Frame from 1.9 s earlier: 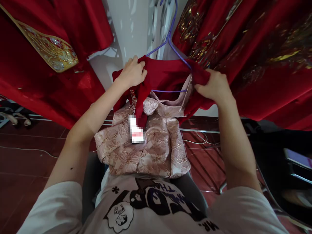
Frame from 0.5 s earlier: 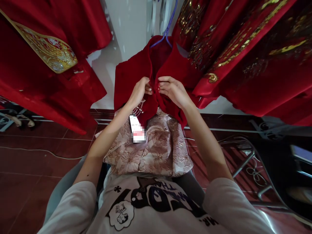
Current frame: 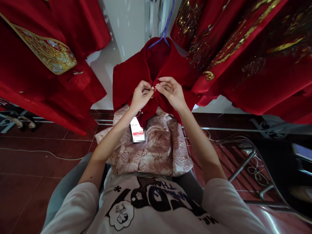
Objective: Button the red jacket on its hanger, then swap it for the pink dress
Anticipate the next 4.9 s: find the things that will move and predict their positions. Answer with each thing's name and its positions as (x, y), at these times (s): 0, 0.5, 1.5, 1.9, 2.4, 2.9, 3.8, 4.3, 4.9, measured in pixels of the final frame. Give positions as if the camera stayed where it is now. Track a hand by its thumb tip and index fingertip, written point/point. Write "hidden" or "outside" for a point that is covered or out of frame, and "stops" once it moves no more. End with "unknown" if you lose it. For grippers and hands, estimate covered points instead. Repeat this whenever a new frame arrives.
red jacket with pearl buttons: (155, 78) (154, 77) (153, 78) (155, 81) (153, 82) (153, 82) (154, 87) stops
left hand: (153, 89)/(150, 88) (154, 89)/(152, 90) (153, 93)/(154, 94) (151, 88)/(155, 90) (158, 101)/(161, 98) (155, 98)/(160, 101) (148, 93)/(160, 105) (129, 91)/(135, 95) (136, 98)/(137, 95)
right hand: (154, 87)/(156, 80) (155, 86)/(155, 82) (154, 90)/(153, 81) (160, 104)/(165, 92) (190, 95)/(191, 97) (204, 84)/(200, 97) (153, 112)/(161, 104) (148, 105)/(152, 103) (140, 98)/(142, 98)

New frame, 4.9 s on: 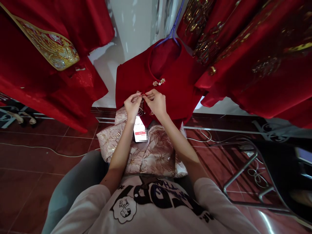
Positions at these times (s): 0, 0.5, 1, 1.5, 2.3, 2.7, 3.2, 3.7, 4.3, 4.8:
left hand: (139, 96)/(141, 93) (140, 98)/(140, 96) (145, 113)/(144, 111) (146, 116)/(148, 115) (147, 115)/(149, 114) (147, 115)/(149, 113) (148, 114)/(150, 111) (147, 113)/(148, 112) stops
right hand: (143, 96)/(146, 97) (145, 96)/(144, 95) (152, 115)/(152, 113) (153, 115)/(156, 113) (153, 112)/(154, 109) (153, 112)/(154, 109) (153, 112)/(155, 109) (152, 112)/(154, 109) (151, 111)/(154, 109) (151, 111)/(152, 109)

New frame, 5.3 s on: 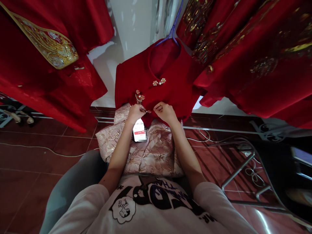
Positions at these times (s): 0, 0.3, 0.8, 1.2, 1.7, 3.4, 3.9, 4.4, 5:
red jacket with pearl buttons: (156, 86) (156, 86) (156, 86) (156, 86) (156, 86) (160, 89) (159, 73) (163, 70) (135, 105)
pink brocade dress: (151, 150) (151, 150) (151, 150) (151, 150) (151, 150) (151, 150) (153, 144) (155, 135) (155, 134)
left hand: (143, 113)/(146, 111) (145, 113)/(147, 112) (147, 112)/(147, 112) (150, 112)/(146, 112) (144, 99)/(144, 98) (161, 81)/(161, 82) (148, 80)/(143, 79) (141, 65)/(132, 64) (121, 72)/(118, 78)
right hand: (155, 110)/(155, 110) (151, 112)/(152, 109) (149, 112)/(152, 109) (149, 112)/(152, 109) (154, 115)/(155, 111) (164, 76)/(165, 70) (164, 75)/(176, 69) (189, 67)/(193, 72) (223, 79)/(214, 83)

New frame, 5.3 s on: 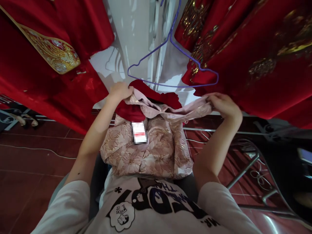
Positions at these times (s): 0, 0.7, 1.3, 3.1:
red jacket with pearl buttons: (139, 101) (132, 102) stops
purple wire hanger: (171, 65) (168, 68) stops
left hand: (133, 87)/(130, 90) (162, 99)/(160, 103) (158, 99)/(155, 105) (165, 97)/(163, 104)
right hand: (207, 99)/(203, 99) (231, 95)/(236, 83) (233, 93)/(237, 85) (202, 75)/(201, 67)

